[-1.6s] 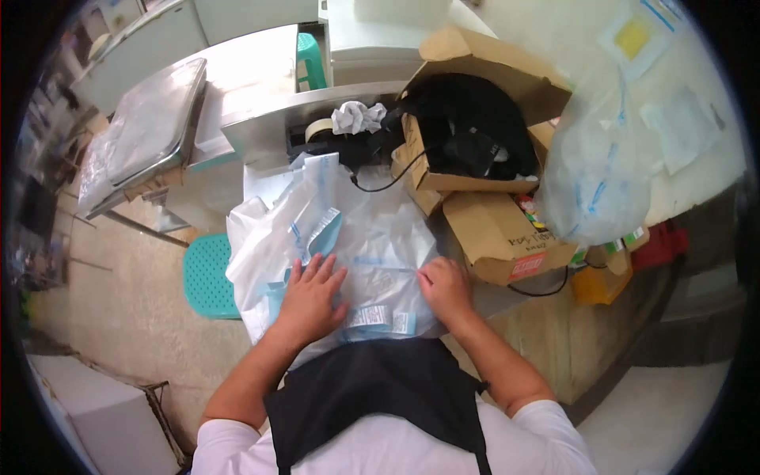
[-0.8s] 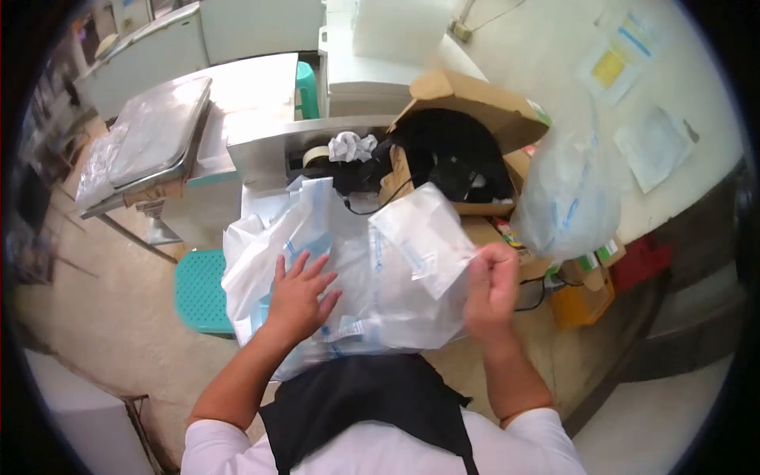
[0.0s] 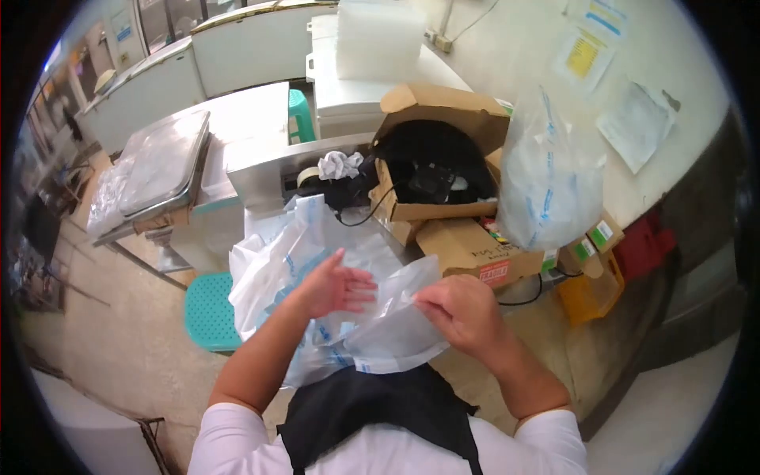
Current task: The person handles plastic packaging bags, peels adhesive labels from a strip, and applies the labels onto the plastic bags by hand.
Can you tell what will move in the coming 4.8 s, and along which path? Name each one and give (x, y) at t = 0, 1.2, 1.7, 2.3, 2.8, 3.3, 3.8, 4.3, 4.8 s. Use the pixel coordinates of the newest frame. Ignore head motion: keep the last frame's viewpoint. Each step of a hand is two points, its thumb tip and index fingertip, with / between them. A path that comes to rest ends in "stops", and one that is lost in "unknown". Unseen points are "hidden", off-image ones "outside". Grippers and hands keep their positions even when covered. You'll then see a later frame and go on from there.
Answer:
translucent plastic bag: (398, 318) (386, 297) (394, 293) (648, 125) (564, 150) hidden hidden hidden hidden
blue backing strip of printed labels: (315, 338) (315, 338) (315, 338) (315, 338) (315, 338) (315, 338) (280, 311) (287, 308) (299, 315)
left hand: (341, 250)/(369, 273) (330, 289)/(355, 252) (364, 262)/(389, 222) (534, 148)/(561, 106) (539, 142)/(544, 143) (338, 201)/(338, 182) (247, 320)/(244, 315) (290, 344)/(286, 335) (304, 324)/(308, 313)
right hand: (420, 308)/(421, 301) (460, 258)/(462, 254) (452, 315)/(441, 305) (670, 143)/(676, 131) (545, 176)/(542, 174) (597, 126)/(595, 125) (343, 335)/(348, 329) (310, 339)/(313, 339) (309, 297)/(318, 306)

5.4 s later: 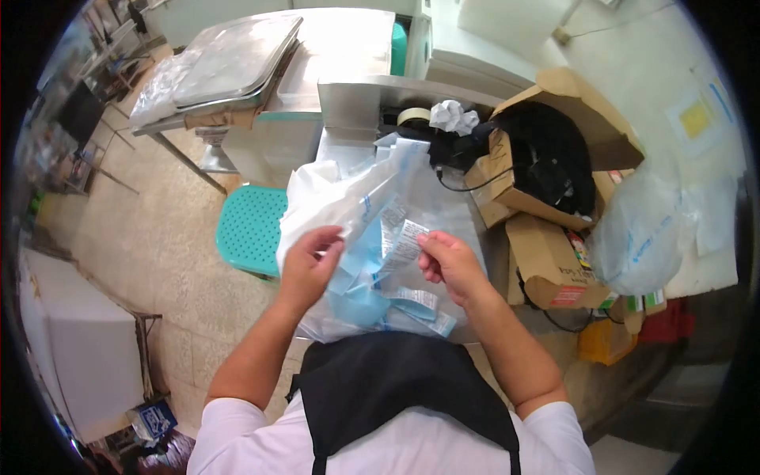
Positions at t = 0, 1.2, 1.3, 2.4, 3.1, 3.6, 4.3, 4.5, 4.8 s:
blue backing strip of printed labels: (378, 273) (418, 248) (424, 248) (432, 256) (431, 251) (431, 255) (418, 253) (436, 239) (390, 227)
small white adhesive label: hidden hidden hidden (419, 294) (432, 305) (437, 297) (508, 274) (513, 284) (479, 281)
left hand: (341, 248)/(339, 233) (377, 297)/(382, 287) (385, 294)/(388, 269) (409, 304)/(410, 294) (419, 312)/(422, 302) (411, 315)/(414, 298) (451, 299)/(468, 287) (441, 265)/(441, 262) (358, 176)/(360, 166)
right hand: (420, 238)/(421, 251) (398, 263)/(390, 263) (393, 287)/(386, 277) (428, 305)/(432, 293) (443, 309)/(443, 304) (448, 299)/(449, 294) (520, 275)/(517, 274) (523, 287)/(520, 284) (480, 286)/(482, 282)

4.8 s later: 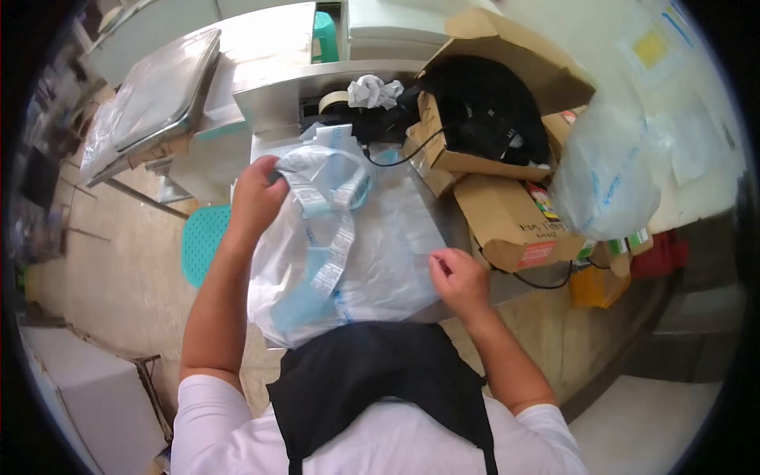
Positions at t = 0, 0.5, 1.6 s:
blue backing strip of printed labels: (327, 220) (308, 219) (313, 230)
small white adhesive label: (432, 256) (394, 257) (391, 270)
left hand: (283, 176)/(284, 166) (262, 215)/(260, 204) (369, 307)/(383, 281)
right hand: (434, 262)/(435, 257) (400, 266)/(407, 267) (399, 289)/(395, 280)

